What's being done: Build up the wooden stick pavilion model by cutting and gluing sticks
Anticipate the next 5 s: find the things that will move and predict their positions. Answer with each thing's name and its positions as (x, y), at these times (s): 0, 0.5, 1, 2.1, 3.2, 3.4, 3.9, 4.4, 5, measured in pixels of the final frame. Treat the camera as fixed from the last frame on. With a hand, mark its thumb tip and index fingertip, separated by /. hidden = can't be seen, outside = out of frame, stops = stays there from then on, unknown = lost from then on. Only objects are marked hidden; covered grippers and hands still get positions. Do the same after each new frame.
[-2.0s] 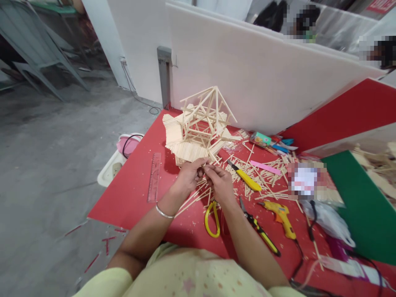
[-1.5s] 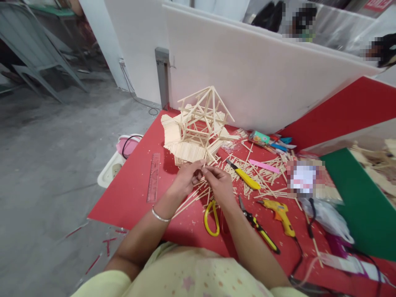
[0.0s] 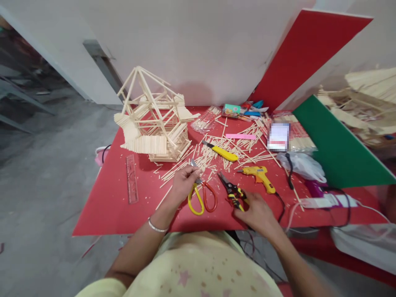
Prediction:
black and yellow snips: (234, 193) (226, 185) hidden (222, 184) (224, 196) (224, 196) (234, 197) (231, 196) (231, 196)
scissors with yellow and red handles: (200, 189) (200, 189) (200, 189) (200, 189) (200, 189) (200, 189) (200, 189) (198, 193) (212, 194)
short wooden stick: (200, 172) (203, 169) (201, 171) (204, 177) (202, 175) (203, 177) (203, 174) (196, 173) (188, 173)
left hand: (201, 171)/(202, 174) (203, 169)/(203, 174) (201, 171)/(205, 177) (206, 175)/(204, 182) (204, 175)/(204, 179) (205, 176)/(203, 182) (202, 173)/(202, 175) unknown
right hand: (237, 209)/(239, 194) (225, 199)/(217, 179) unknown

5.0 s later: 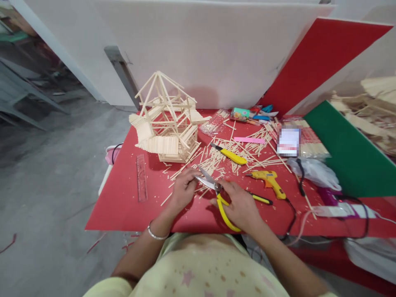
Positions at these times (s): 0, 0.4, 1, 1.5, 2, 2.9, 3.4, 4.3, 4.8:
scissors with yellow and red handles: (220, 196) (221, 195) (222, 196) (221, 195) (222, 195) (217, 199) (198, 200) (208, 199) (208, 199)
short wooden stick: (199, 174) (198, 174) (200, 176) (200, 176) (203, 176) (193, 174) (187, 172) (194, 168) (193, 168)
left hand: (198, 177)/(204, 178) (199, 177)/(205, 180) (202, 178)/(206, 183) (200, 177)/(204, 181) (201, 178)/(206, 180) (194, 175)/(194, 173) (189, 169)/(187, 171) (196, 170)/(193, 169) (196, 169)/(192, 168)
right hand: (214, 198)/(217, 182) (213, 198)/(216, 184) (216, 198)/(218, 185) (215, 196)/(217, 183) (215, 196)/(217, 187) (214, 201)/(216, 189) (193, 186)/(191, 185) (191, 192)/(188, 190) (178, 190)/(176, 188)

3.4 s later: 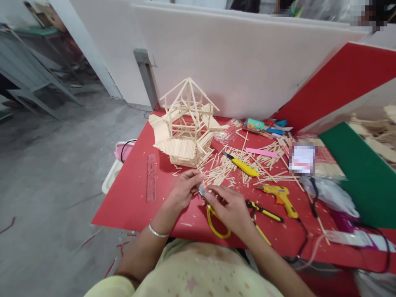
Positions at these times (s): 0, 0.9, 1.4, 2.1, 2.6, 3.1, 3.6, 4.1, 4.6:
black and yellow snips: (254, 209) (254, 209) (254, 209) (249, 208) (248, 208) (242, 202) (236, 198) stops
yellow hot glue gun: (280, 196) (280, 196) (280, 196) (280, 196) (280, 196) (280, 196) (280, 196) (274, 180) (265, 158)
short wooden stick: (202, 178) (210, 175) (210, 175) (214, 178) (209, 175) (207, 177) (215, 179) (200, 168) (197, 160)
left hand: (205, 175)/(201, 177) (214, 178)/(208, 176) (214, 177)/(208, 175) (217, 179)/(214, 180) (212, 176)/(208, 175) (210, 179)/(207, 177) (219, 180)/(214, 180) (201, 167)/(197, 166) (197, 157)/(195, 159)
right hand: (208, 193)/(205, 192) (200, 198)/(197, 196) (187, 194)/(184, 193) (253, 223)/(257, 202) (252, 219)/(255, 200) unknown

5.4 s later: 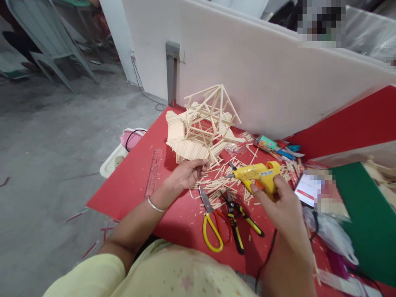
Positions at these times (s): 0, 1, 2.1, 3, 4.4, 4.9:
yellow hot glue gun: (260, 176) (258, 174) (233, 142) (233, 142) (296, 188) (281, 168)
left hand: (206, 162)/(208, 163) (207, 161)/(208, 162) (207, 165)/(205, 168) (207, 167)/(204, 174) (298, 202)/(289, 197) (283, 179)/(277, 182)
right hand: (252, 185)/(268, 194) (251, 186)/(269, 195) (236, 153)/(246, 138) (236, 153)/(246, 144) (281, 203)/(282, 186) unknown

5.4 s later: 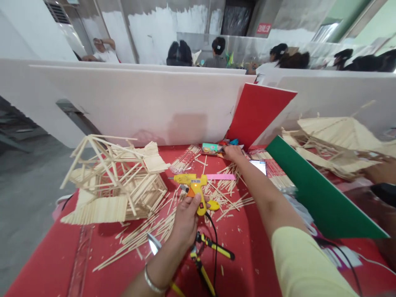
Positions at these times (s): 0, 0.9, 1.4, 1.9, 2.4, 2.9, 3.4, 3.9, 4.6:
yellow hot glue gun: (194, 184) (193, 190) (192, 192) (173, 215) (174, 227) (174, 230) (180, 225) (190, 229) (189, 227)
long translucent glue stick: hidden hidden (276, 144) (381, 217) hidden outside (323, 238) (286, 238) (290, 255)
left hand: (200, 194)/(204, 197) (200, 201)/(205, 204) (199, 203)/(203, 205) (182, 234)/(192, 227) (183, 250)/(195, 238) (182, 252)/(195, 238) (193, 252)/(200, 244) (204, 255)/(210, 246) (201, 255)/(207, 248)
right hand: (222, 154)/(224, 150) (221, 144)/(222, 146) (238, 137)/(242, 139) (299, 204)/(270, 193) (359, 262)/(293, 227) (338, 251)/(282, 219) (277, 227)/(258, 210) (230, 226)/(223, 217) (224, 226)/(220, 217)

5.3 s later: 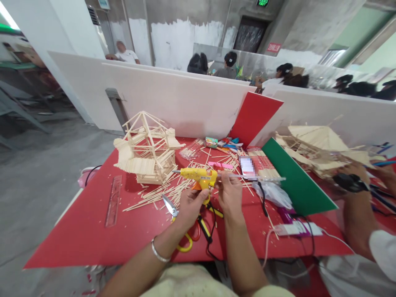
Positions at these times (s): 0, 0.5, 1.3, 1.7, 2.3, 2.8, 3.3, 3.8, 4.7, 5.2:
yellow hot glue gun: (202, 177) (196, 176) (193, 170) (190, 175) (189, 180) (187, 183) (174, 176) (194, 190) (203, 175) (199, 178)
long translucent glue stick: (252, 177) (250, 180) (242, 174) (241, 174) (252, 179) (243, 183) (224, 193) (230, 218) (231, 180) (239, 192)
left hand: (208, 189)/(211, 189) (204, 187)/(207, 185) (200, 178)/(203, 180) (198, 187)/(200, 186) (194, 193)/(198, 192) (192, 195)/(198, 197) (172, 187)/(187, 189) (188, 205)/(198, 210) (148, 197)/(151, 196) (145, 193)/(146, 193)
right hand: (223, 173)/(218, 174) (223, 171)/(225, 171) (216, 164)/(218, 157) (217, 171)/(214, 171) (216, 177)/(213, 177) (211, 179)/(209, 180) (192, 176)/(195, 174) (193, 205)/(197, 204) (201, 181)/(204, 187) (196, 185)/(201, 189)

